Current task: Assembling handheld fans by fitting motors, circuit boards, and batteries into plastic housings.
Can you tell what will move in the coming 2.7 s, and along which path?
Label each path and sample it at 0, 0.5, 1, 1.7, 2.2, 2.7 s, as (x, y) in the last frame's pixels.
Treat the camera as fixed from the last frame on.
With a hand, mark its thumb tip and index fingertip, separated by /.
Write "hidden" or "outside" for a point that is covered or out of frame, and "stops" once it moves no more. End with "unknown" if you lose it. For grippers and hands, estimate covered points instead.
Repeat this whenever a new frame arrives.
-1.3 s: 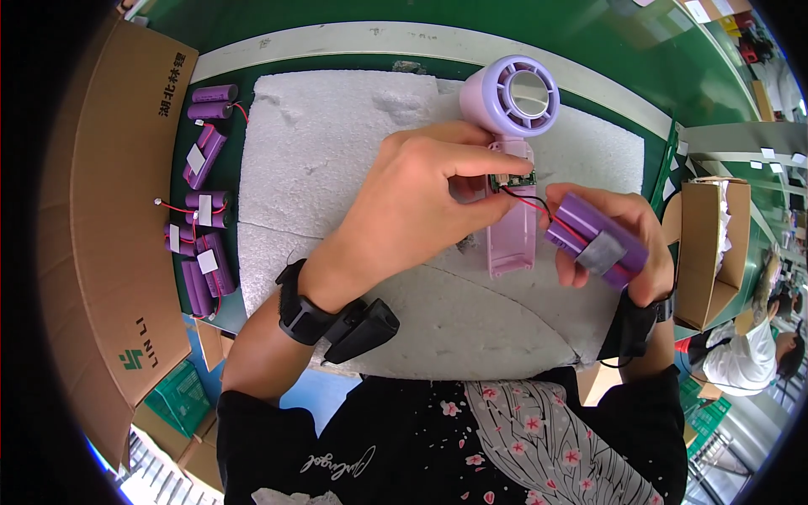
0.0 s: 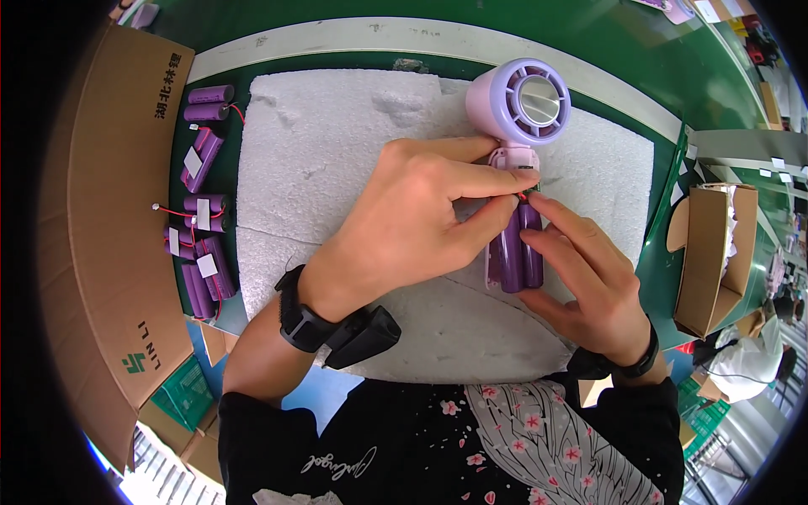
lavender handheld fan with open handle: (515, 149) (511, 152) (535, 186) (543, 188) outside outside
purple battery pack with wires: (520, 247) (509, 241) (524, 276) (527, 275) outside outside
left hand: (490, 199)/(523, 176) (495, 209)/(528, 174) (514, 258)/(543, 202) (536, 237)/(560, 187) (520, 153)/(520, 122) (517, 107)/(509, 74)
right hand: (528, 289)/(533, 243) (515, 285)/(540, 257) (515, 249)/(538, 228) (548, 278)/(551, 222) outside outside

